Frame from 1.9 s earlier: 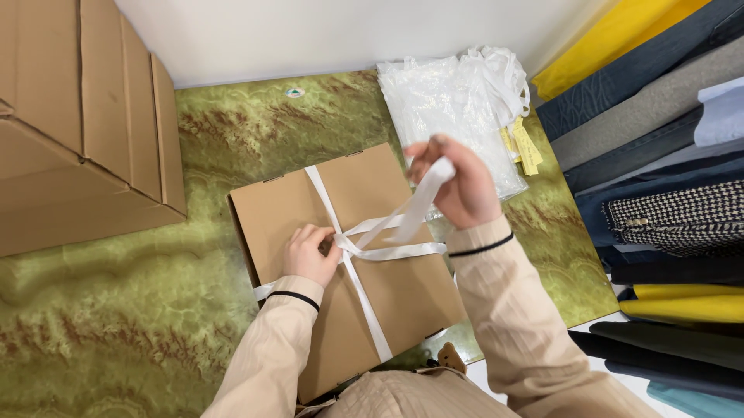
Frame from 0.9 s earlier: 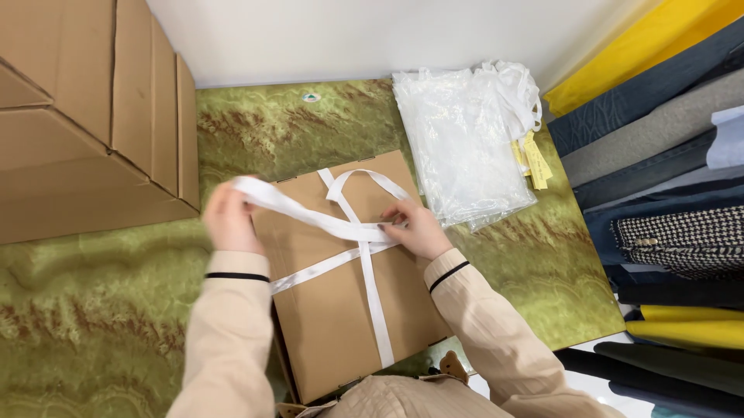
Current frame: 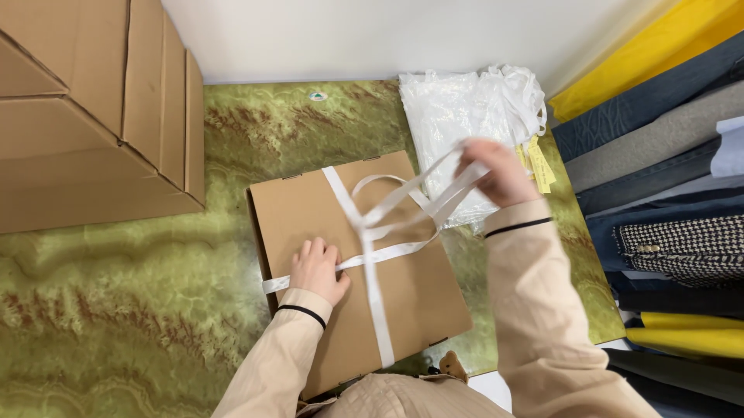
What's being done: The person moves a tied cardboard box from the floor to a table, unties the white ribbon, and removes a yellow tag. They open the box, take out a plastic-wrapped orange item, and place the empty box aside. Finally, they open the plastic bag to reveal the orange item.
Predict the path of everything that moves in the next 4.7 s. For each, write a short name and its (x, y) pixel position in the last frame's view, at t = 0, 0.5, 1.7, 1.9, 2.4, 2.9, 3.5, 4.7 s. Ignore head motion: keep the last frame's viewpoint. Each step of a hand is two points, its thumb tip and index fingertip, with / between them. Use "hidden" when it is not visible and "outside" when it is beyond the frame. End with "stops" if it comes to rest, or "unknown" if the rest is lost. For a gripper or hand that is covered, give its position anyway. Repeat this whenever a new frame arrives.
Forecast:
white ribbon: (372, 232) (370, 239) (365, 259) (370, 260) (365, 247) (365, 178) (375, 114) (378, 67)
left hand: (342, 277)/(335, 266) (256, 242)/(257, 235) (370, 274)/(363, 277) (378, 269)/(375, 272) (368, 262)/(362, 259) (367, 246)/(371, 255) (337, 54)/(344, 28) (354, 109)/(332, 163)
right hand: (462, 149)/(461, 156) (586, 127)/(580, 125) (444, 195)/(443, 189) (476, 176)/(497, 163) (350, 213)/(349, 223) (369, 38)/(366, 70) outside outside

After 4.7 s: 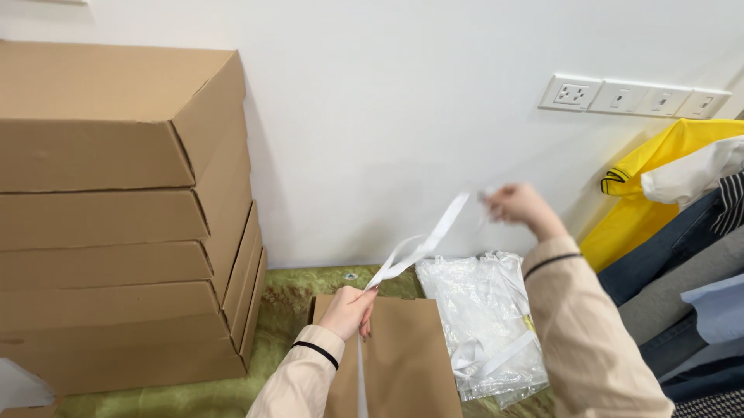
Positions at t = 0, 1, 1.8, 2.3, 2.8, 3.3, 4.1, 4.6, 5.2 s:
white ribbon: (395, 265) (414, 235) (480, 241) (465, 266) (426, 262) (486, 215) (434, 263) (453, 241) (551, 212)
left hand: (381, 290)/(365, 327) (387, 226)/(393, 212) (397, 300)/(386, 319) (408, 226)/(401, 252) (425, 236)/(408, 193) (446, 380)/(442, 402) (449, 200)/(447, 227) (433, 341)/(427, 307) (378, 277)/(374, 305)
right hand: (484, 201)/(488, 205) (407, 225)/(421, 260) (620, 101)/(604, 157) (494, 225)/(476, 217) (413, 244)/(406, 234) (509, 149)/(496, 165) (403, 296)/(402, 262) (447, 216)/(440, 229) (552, 183)/(551, 194)

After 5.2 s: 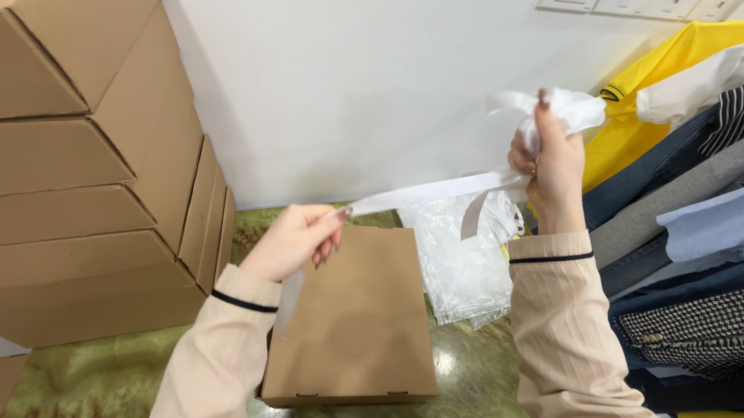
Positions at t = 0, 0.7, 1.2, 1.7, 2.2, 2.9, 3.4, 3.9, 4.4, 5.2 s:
white ribbon: (541, 134) (405, 217) (413, 212) (422, 211) (419, 245) (561, 195) (498, 184) (492, 179) (496, 180) (491, 198)
left hand: (344, 216)/(340, 246) (403, 205)/(402, 193) (428, 289)/(419, 274) (385, 271)/(388, 280) (394, 265)/(393, 261) (405, 271)/(398, 259) (397, 262)/(386, 250) (396, 263)/(385, 251) (399, 269)/(391, 256) (274, 401)/outside
right hand: (544, 98)/(542, 112) (378, 238)/(383, 235) (396, 190)/(411, 221) (387, 224)/(409, 236) (406, 282)/(401, 265) (539, 202)/(537, 211) (488, 202)/(502, 197) (486, 198)/(503, 187) (487, 197)/(505, 186) (357, 233)/(361, 213)

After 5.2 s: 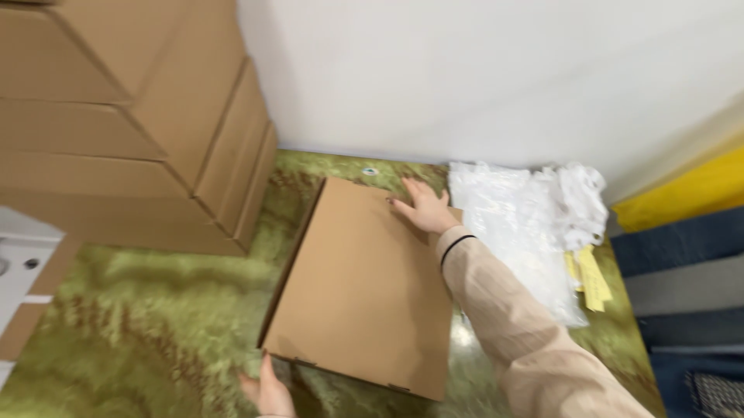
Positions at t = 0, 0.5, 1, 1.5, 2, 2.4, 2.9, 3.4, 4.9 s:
brown cardboard box: (363, 288) (349, 296) (335, 219) (344, 287) (359, 264) (361, 256) (362, 272) (358, 276) (370, 214)
orange item in clear plastic bag: hidden hidden hidden hidden hidden hidden hidden (338, 252) (362, 225)
left hand: (267, 354)/(240, 373) (222, 325)/(249, 328) (177, 256)/(188, 231) (175, 307)/(197, 267) (230, 304)/(254, 287) (265, 308)/(262, 303) (270, 321)/(257, 341) (202, 201)/(214, 202) (337, 224)/(305, 217)
right hand: (392, 201)/(402, 178) (384, 193)/(393, 200) (501, 190)/(479, 182) (548, 300)/(492, 279) (460, 296)/(462, 289) (445, 330)/(454, 324) (450, 346)/(453, 361) (605, 245)/(560, 236) (402, 236)/(417, 240)

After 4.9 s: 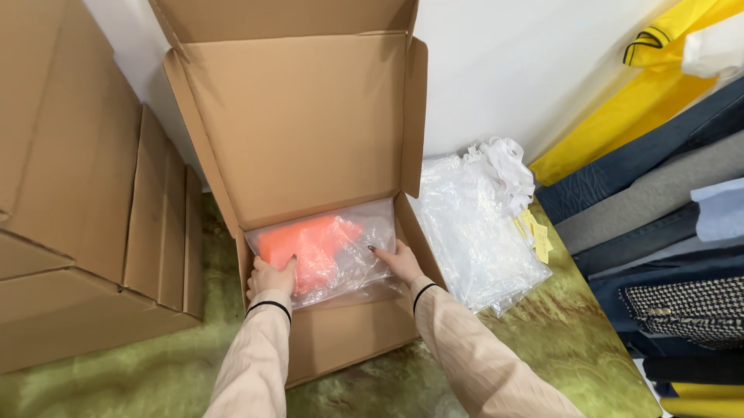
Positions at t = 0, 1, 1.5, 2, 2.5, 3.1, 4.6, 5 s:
brown cardboard box: (320, 215) (320, 215) (320, 215) (320, 215) (320, 215) (320, 215) (352, 309) (351, 320)
orange item in clear plastic bag: (323, 252) (346, 317) outside outside outside outside stops
left hand: (297, 258)/(259, 259) (329, 316)/(306, 320) outside outside outside (239, 205)/(184, 162) outside/(235, 393) outside
right hand: (367, 252)/(381, 250) (396, 288)/(398, 282) outside/(273, 403) outside/(190, 391) outside (436, 200)/(457, 179) (485, 333)/(481, 331) (506, 358)/(492, 330)

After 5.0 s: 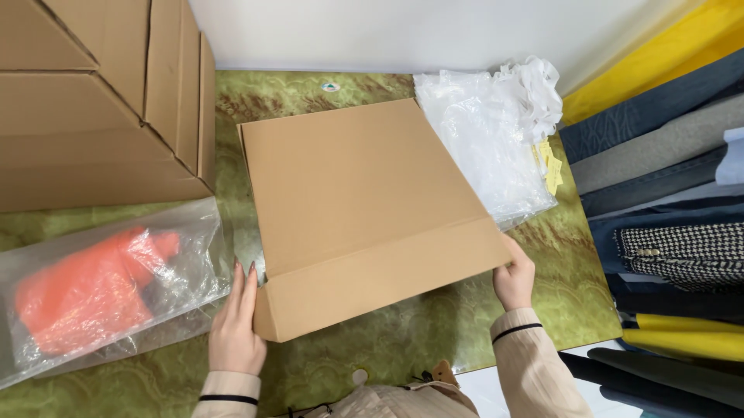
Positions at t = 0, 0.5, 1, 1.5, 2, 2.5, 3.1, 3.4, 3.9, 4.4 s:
brown cardboard box: (360, 209) (350, 200) (360, 208) (371, 143) (366, 125) (365, 121) (361, 130) (349, 165) (332, 170) (331, 162)
left hand: (241, 331)/(252, 270) (283, 274)/(244, 252) (267, 237)/(232, 227) (227, 128)/(208, 123) (202, 89)/(188, 129) (197, 98)/(180, 113) (220, 121)/(175, 87) (220, 187)/(172, 154) (298, 216)/(265, 189) (292, 174)/(264, 148)
right hand: (501, 260)/(494, 234) (459, 232)/(470, 207) (487, 214)/(479, 192) (522, 144)/(512, 135) (524, 106)/(521, 138) (521, 99)/(514, 125) (491, 136)/(535, 91) (471, 192)/(520, 142) (385, 212)/(399, 182) (373, 161)/(392, 133)

